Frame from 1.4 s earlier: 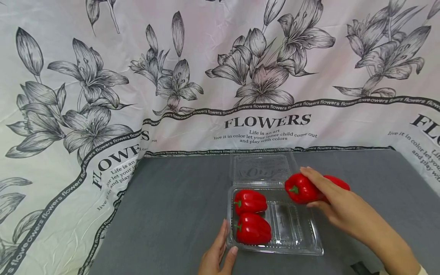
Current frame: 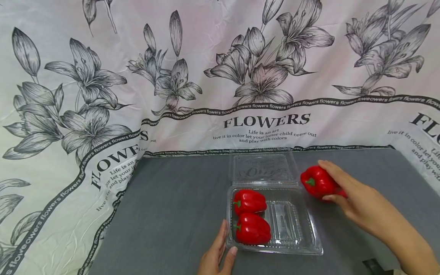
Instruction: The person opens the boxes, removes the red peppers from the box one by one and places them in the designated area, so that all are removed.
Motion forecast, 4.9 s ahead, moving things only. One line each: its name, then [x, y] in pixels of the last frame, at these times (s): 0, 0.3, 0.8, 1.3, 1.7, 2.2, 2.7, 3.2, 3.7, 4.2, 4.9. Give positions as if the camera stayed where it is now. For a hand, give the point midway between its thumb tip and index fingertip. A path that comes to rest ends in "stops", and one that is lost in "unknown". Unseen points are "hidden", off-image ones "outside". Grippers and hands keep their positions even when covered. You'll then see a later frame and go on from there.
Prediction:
red bell pepper: [320, 182] [324, 179] [331, 177] [340, 176] [345, 176] [353, 177] [358, 177] [365, 179] [372, 181] [375, 183] [376, 188]
right hand: [325, 182] [329, 181] [338, 178] [347, 177] [352, 177] [354, 175] [362, 177] [367, 177] [374, 179] [376, 181] [376, 185]

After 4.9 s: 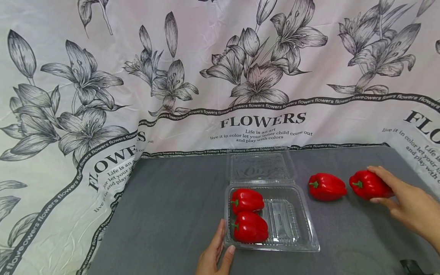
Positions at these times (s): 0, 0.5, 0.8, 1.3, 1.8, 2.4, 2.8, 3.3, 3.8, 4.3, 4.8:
right hand: [371, 182] [370, 184] [371, 187] [370, 189] [370, 188] [370, 187] [357, 183] [316, 194] [277, 213] [255, 226] [248, 224]

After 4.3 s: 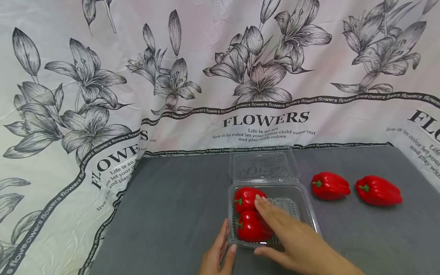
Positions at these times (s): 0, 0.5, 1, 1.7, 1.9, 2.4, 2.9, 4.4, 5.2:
right hand: [259, 225] [251, 223] [249, 222] [250, 224] [250, 224] [251, 223] [250, 224] [253, 224] [255, 222]

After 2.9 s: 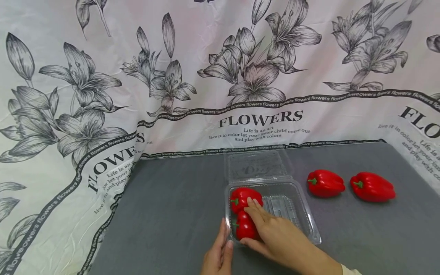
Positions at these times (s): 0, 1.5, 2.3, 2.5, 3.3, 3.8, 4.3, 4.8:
red bell pepper: [251, 225] [251, 225] [250, 224] [250, 224] [253, 224] [257, 224] [265, 217] [273, 209]
right hand: [247, 223] [250, 222] [251, 220] [252, 220] [254, 220] [259, 219] [267, 213] [274, 207]

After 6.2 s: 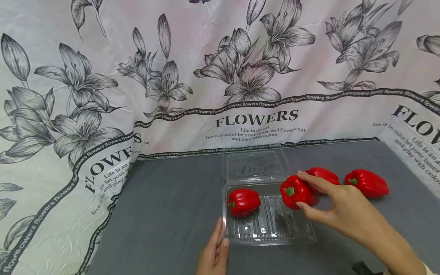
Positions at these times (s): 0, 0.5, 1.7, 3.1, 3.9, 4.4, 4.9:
red bell pepper: [299, 192] [308, 192] [324, 197] [333, 202] [333, 204] stops
right hand: [301, 191] [311, 191] [326, 195] [332, 203] [330, 206] stops

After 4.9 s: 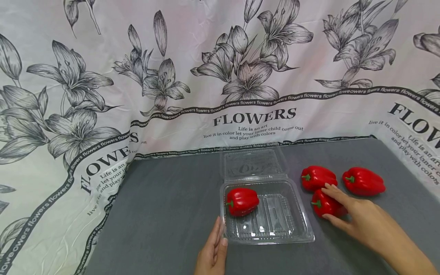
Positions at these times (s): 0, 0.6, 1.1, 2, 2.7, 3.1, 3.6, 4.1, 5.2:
right hand: [326, 203] [320, 198] [304, 195] [274, 199] [266, 200] [262, 199] [257, 201] [254, 203] [242, 204]

